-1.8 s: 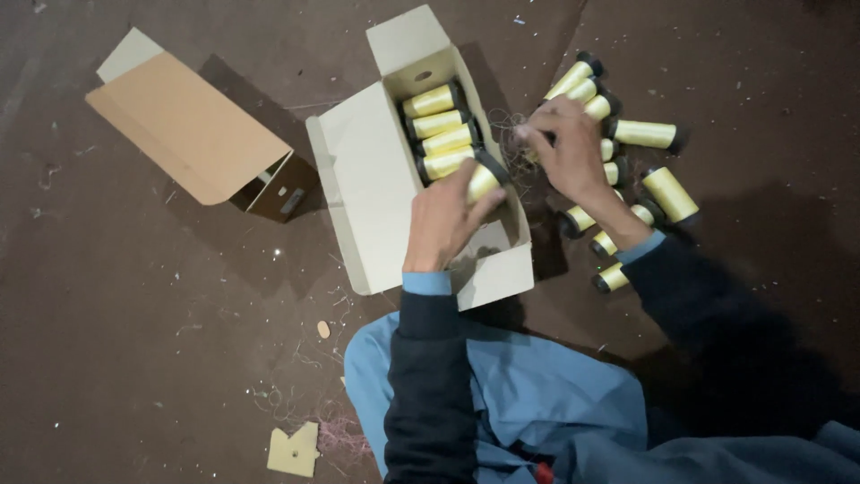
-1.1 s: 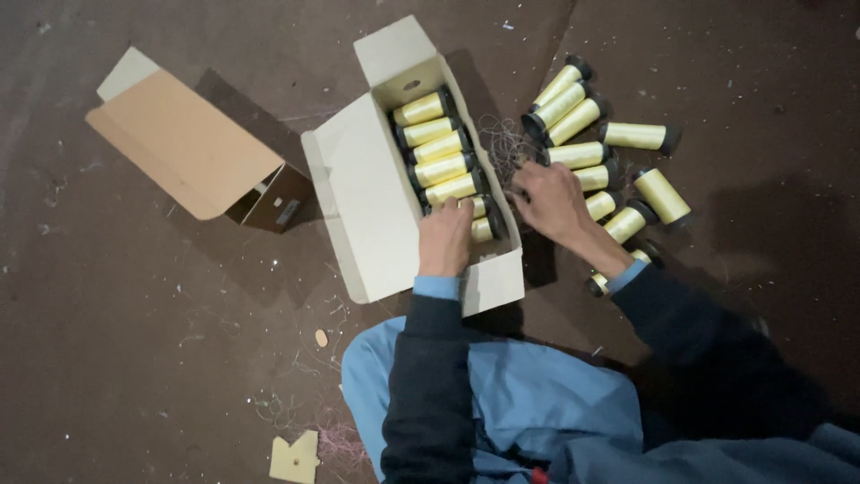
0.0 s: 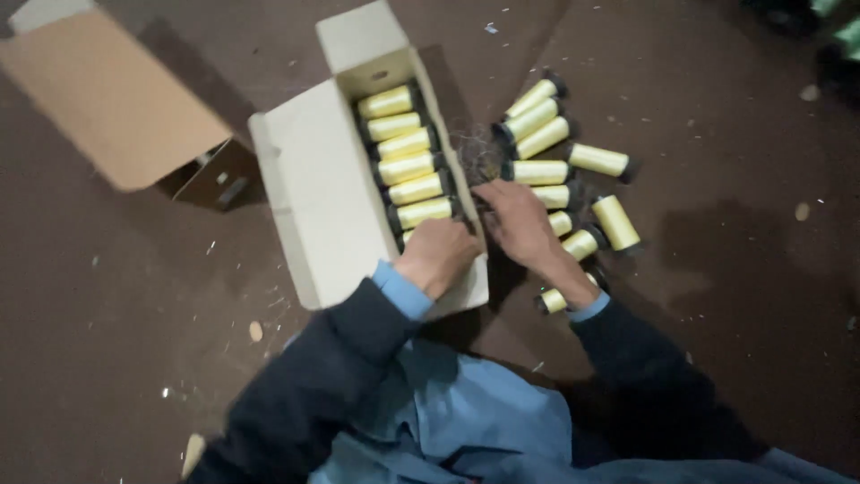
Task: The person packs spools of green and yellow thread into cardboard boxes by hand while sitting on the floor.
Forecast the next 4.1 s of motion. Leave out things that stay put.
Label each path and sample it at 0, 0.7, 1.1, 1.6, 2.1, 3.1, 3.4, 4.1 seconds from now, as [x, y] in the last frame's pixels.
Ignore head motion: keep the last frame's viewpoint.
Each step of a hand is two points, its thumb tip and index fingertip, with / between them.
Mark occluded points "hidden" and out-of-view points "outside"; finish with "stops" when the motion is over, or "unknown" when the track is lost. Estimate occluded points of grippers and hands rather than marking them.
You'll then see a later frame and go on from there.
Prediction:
yellow thread spool: [531, 121] [531, 121] [538, 119] [503, 80] [451, 166] [443, 216] [435, 228] [440, 230]
left hand: [466, 246]/[462, 259] [520, 135]/[523, 117] [541, 129]/[524, 106] [542, 97]/[516, 80] [464, 145]/[483, 148] [459, 227]/[441, 211] [445, 257]/[447, 246] [415, 240]/[429, 221]
right hand: [489, 217]/[474, 193] [520, 169]/[526, 156] [558, 145]/[566, 111] [529, 124]/[518, 145] [576, 93]/[555, 101] [469, 185]/[476, 199] [456, 197]/[458, 189] [481, 163]/[487, 190]

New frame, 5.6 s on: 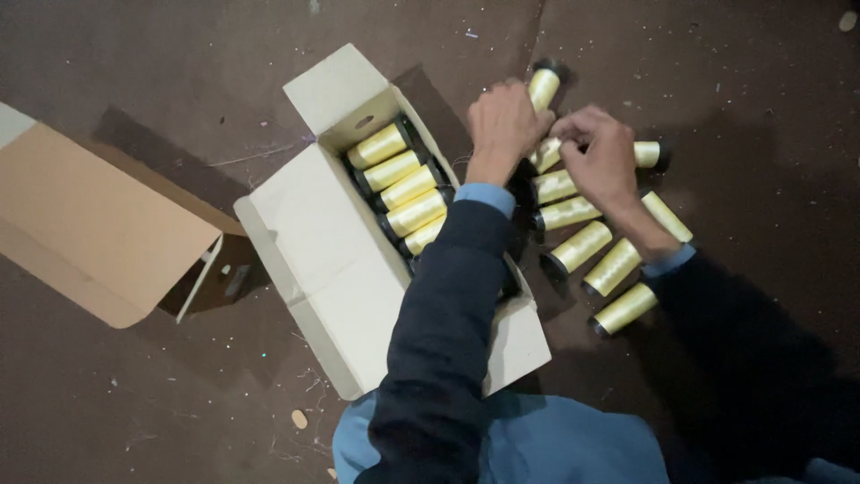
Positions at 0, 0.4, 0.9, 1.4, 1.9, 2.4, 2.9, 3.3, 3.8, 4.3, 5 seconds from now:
yellow thread spool: [539, 94] [530, 109] [482, 190] [379, 162] [367, 140] stops
yellow thread spool: [552, 151] [552, 151] [552, 151] [552, 151] [552, 151] [552, 151] [561, 139] [569, 122] [482, 184] [415, 186] [391, 167]
left hand: [551, 112]/[518, 102] [518, 129]/[529, 119] [518, 218]/[488, 193] [384, 157]/[395, 156] [370, 137]/[383, 144] [396, 145]/[404, 147] [568, 138]/[561, 114] [593, 106]/[558, 70] [502, 151]/[505, 151] [443, 190]/[411, 180] [389, 171]/[398, 155]
right hand: [570, 141]/[552, 135] [526, 173]/[519, 170] [537, 201]/[531, 187] [508, 234]/[513, 211] [502, 232]/[498, 218] [502, 236]/[496, 224] [566, 206]/[567, 193] [596, 154]/[637, 72] [588, 136]/[563, 176] [500, 185]/[503, 218] [499, 207]/[501, 204]

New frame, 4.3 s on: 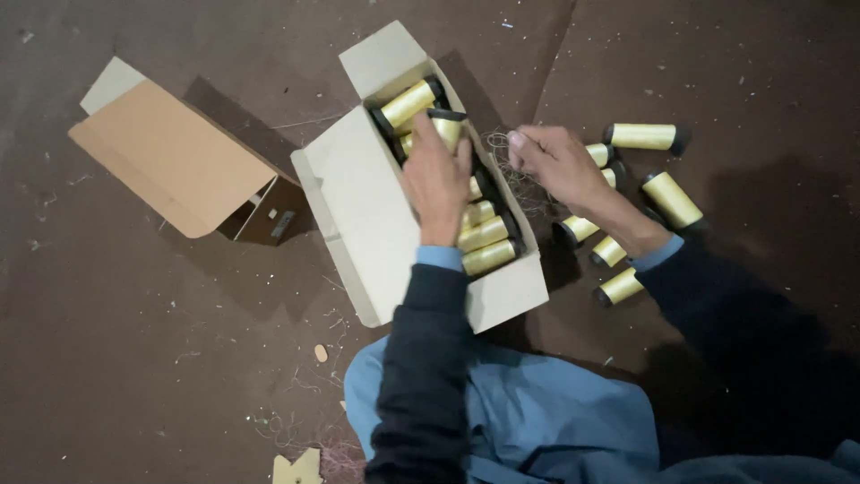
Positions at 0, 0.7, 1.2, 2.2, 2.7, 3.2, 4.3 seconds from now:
yellow thread spool: [441, 138] [423, 126] stops
yellow thread spool: [585, 157] [585, 157] [585, 157] [572, 157] [571, 140] [505, 182] [441, 149]
left hand: [465, 143]/[437, 131] [421, 130]/[429, 112] [481, 138]/[497, 114] [546, 172]/[557, 136] [574, 147]/[543, 145] [528, 191]/[504, 170] [459, 169]/[445, 137]
right hand: [513, 134]/[513, 165] [515, 166]/[518, 164] [520, 204]/[513, 191] [610, 177]/[622, 93] [595, 168]/[586, 206] [547, 233]/[549, 264] [535, 186]/[538, 179]

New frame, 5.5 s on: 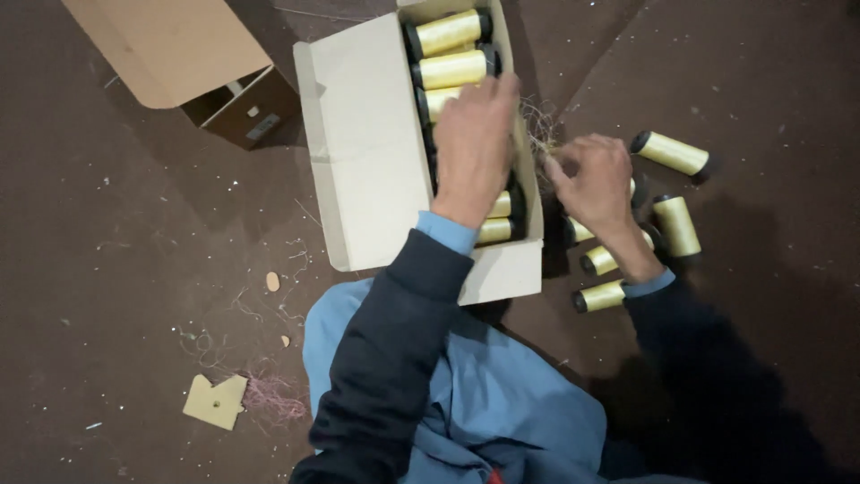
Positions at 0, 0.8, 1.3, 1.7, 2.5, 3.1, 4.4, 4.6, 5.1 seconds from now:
yellow thread spool: [673, 153] [673, 150] [689, 109] [576, 108] [478, 110] [474, 124] [461, 126] stops
yellow thread spool: [617, 189] [617, 189] [617, 189] [617, 189] [617, 189] hidden [609, 186] [624, 183] [612, 167]
left hand: [483, 125]/[507, 96] [681, 139]/[681, 147] [715, 121]/[698, 92] [611, 114]/[586, 115] [448, 138]/[482, 94] [449, 146]/[470, 113] [612, 184]/[613, 179] [620, 187]/[627, 175] [626, 161]/[617, 163]
right hand: [544, 157]/[548, 158] [634, 187]/[628, 178] [666, 169]/[722, 131] [588, 194]/[573, 223] [551, 145]/[553, 186] [551, 151]/[567, 119] [578, 266]/[589, 229] [607, 248]/[607, 246] [592, 225]/[616, 183]

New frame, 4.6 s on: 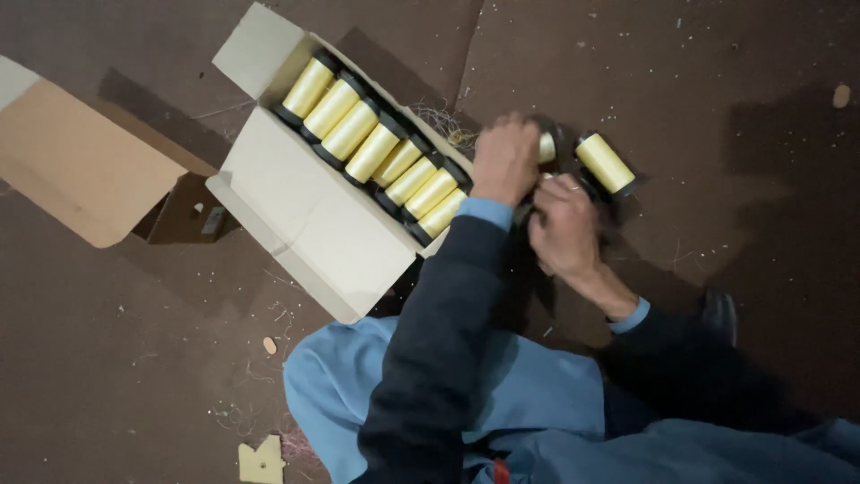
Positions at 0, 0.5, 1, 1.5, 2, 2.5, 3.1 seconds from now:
yellow thread spool: [528, 151] [467, 156] [402, 183] [383, 213] [385, 216] [381, 210] [373, 223]
left hand: [527, 155]/[527, 142] [469, 150]/[479, 148] [409, 168]/[428, 178] [381, 192]/[400, 193] [396, 206]/[393, 194] [391, 203]/[370, 203] [357, 211]/[382, 187]
right hand: [538, 216]/[536, 215] [467, 217]/[480, 168] [463, 193]/[463, 218] [449, 142]/[424, 177] [415, 201]/[420, 216] [416, 209]/[421, 229] [398, 188]/[395, 203]

